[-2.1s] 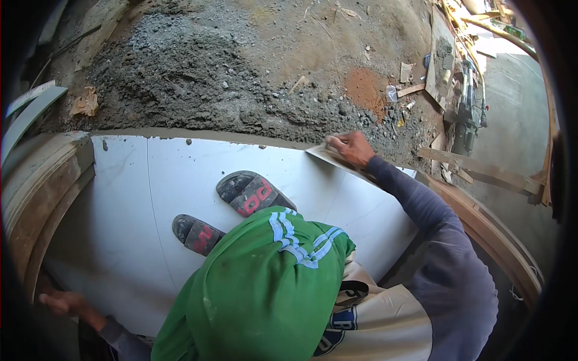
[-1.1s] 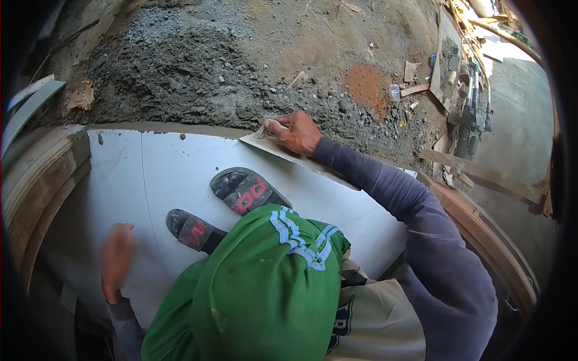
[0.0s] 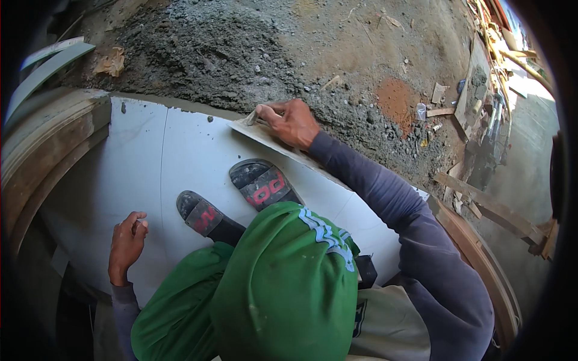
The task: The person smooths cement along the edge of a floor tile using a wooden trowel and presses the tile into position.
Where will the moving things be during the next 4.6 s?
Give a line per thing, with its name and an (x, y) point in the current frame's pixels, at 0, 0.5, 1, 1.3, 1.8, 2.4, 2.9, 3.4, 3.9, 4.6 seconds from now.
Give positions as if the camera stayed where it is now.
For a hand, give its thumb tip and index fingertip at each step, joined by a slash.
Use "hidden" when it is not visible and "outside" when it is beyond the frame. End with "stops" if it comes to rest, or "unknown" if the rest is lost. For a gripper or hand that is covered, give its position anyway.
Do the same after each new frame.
flat rectangular cement trowel: (282, 144) (269, 138) (258, 132) (297, 146) (264, 138) (228, 123) (230, 123) (220, 117) (176, 104) (170, 97)
left hand: (143, 223)/(144, 218) (145, 226)/(144, 220) (146, 231)/(146, 226) (153, 237)/(154, 231) (152, 236)/(154, 231) (143, 232)/(144, 227) (140, 233)/(142, 228) (140, 233)/(143, 227) (145, 234)/(146, 229) (149, 235)/(150, 229)
right hand: (270, 111)/(269, 116) (246, 103)/(250, 108) (239, 101)/(243, 107) (274, 109)/(277, 113) (237, 101)/(242, 105) (196, 87)/(202, 91) (201, 91)/(208, 89) (187, 83)/(192, 85) (144, 76)/(154, 78) (133, 70)/(144, 78)

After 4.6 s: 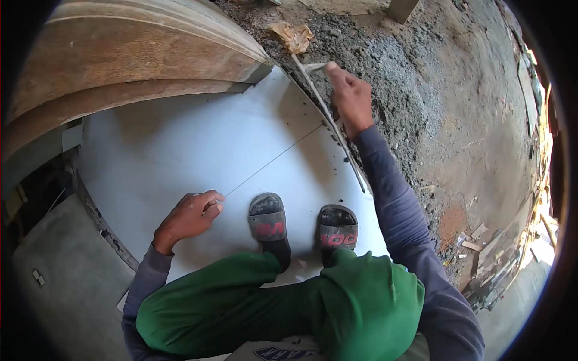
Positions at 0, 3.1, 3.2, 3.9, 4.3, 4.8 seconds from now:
flat rectangular cement trowel: (331, 117) (372, 288) (372, 288) (417, 308) (419, 323) (416, 321)
left hand: (219, 208)/(219, 201) (255, 42)/(256, 37) (250, 39)/(251, 36) (243, 133)/(251, 125) (329, 250)/(319, 243) (335, 235)/(324, 228)
right hand: (321, 69)/(315, 79) (348, 263)/(366, 248) (349, 263)/(365, 249) (430, 289)/(430, 288) (431, 305)/(430, 309) (429, 305)/(430, 305)

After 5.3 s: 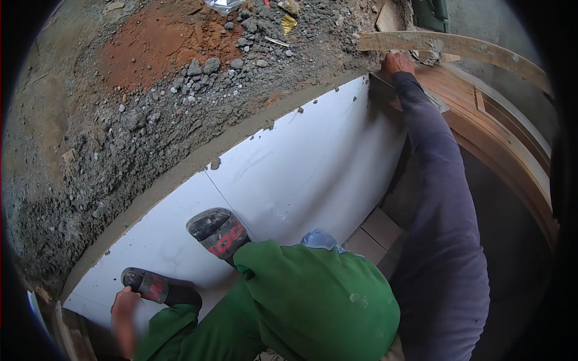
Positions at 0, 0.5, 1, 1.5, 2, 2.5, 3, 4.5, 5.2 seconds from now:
flat rectangular cement trowel: (405, 90) (394, 83) (374, 95) (383, 86) (376, 87) (370, 99) (370, 90) (354, 101) (330, 108)
left hand: (128, 297)/(130, 289) (123, 291)/(128, 287) (120, 285)/(126, 283) (95, 289)/(101, 287) (103, 285)/(108, 281) (100, 279)/(106, 275) (96, 287)/(100, 282) stops
right hand: (386, 61)/(389, 59) (376, 59)/(378, 58) (362, 67)/(373, 66) (374, 62)/(380, 62) (363, 63)/(369, 62) (354, 71)/(360, 70) (360, 65)/(367, 65) (347, 77)/(353, 75) (309, 87)/(326, 85)

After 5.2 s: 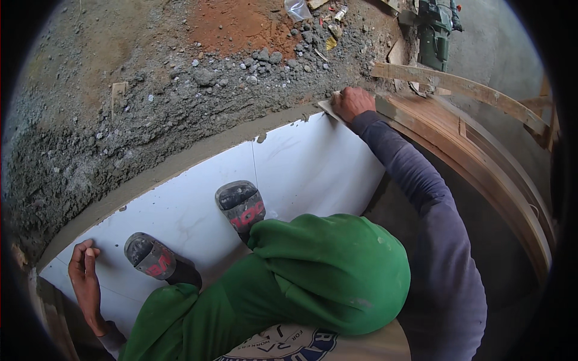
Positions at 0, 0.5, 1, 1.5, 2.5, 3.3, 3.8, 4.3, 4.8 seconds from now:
flat rectangular cement trowel: (348, 119) (362, 118) (354, 118) (316, 136) (310, 139) (235, 173) (284, 139) (315, 90) (279, 156)
left hand: (88, 249)/(92, 245) (88, 245)/(92, 240) (84, 248)/(88, 242) (90, 242)/(94, 237) (155, 311)/(164, 291) (84, 224)/(89, 203) (103, 221)/(106, 205) (136, 230)/(136, 217) (127, 181)/(120, 160)
right hand: (335, 99)/(347, 100) (352, 99)/(363, 100) (345, 95)/(354, 100) (296, 107)/(310, 107) (293, 111)/(311, 112) (189, 141)/(213, 137) (256, 111)/(266, 108) (313, 49)/(318, 49) (274, 136)/(285, 126)

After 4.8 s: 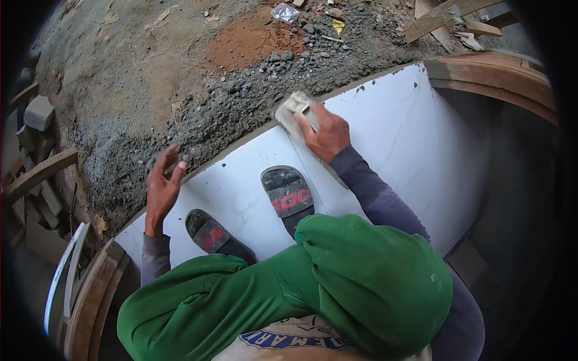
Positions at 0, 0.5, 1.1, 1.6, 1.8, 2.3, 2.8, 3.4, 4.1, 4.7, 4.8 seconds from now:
flat rectangular cement trowel: (313, 137) (352, 130) (394, 119) (405, 93) (318, 61) (270, 55) (347, 58) (387, 70) (371, 67) (384, 69) (377, 72)
left hand: (183, 167)/(181, 156) (172, 174)/(171, 163) (146, 182)/(147, 175) (161, 175)/(161, 167) (174, 148)/(177, 135) (266, 46)/(251, 28) (368, 38)/(362, 39) (414, 46)/(393, 51) (390, 45)/(367, 54) (409, 49)/(390, 53) (401, 50)/(381, 56)
right hand: (301, 119)/(310, 108) (347, 104)/(357, 100) (394, 92)/(399, 98) (402, 69)/(407, 74) (311, 16)/(321, 28) (329, 20)/(308, 40) (408, 106)/(422, 110) (410, 109)/(425, 111) (410, 110)/(425, 112) unknown

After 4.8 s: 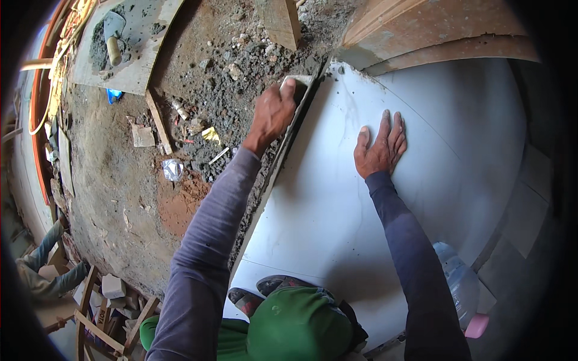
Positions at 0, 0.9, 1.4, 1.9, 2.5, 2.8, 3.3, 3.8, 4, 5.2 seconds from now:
flat rectangular cement trowel: (287, 135) (299, 104) (292, 104) (255, 206) (248, 224) (275, 151) (277, 156) (285, 150) (272, 189) (290, 131)
left hand: (290, 79)/(284, 99) (304, 50)/(296, 66) (294, 52)/(290, 70) (254, 165)/(249, 174) (252, 174)/(248, 182) (277, 106)/(269, 120) (279, 120)/(272, 129) (283, 114)/(276, 126) (273, 145)/(267, 154) (292, 80)/(284, 97)

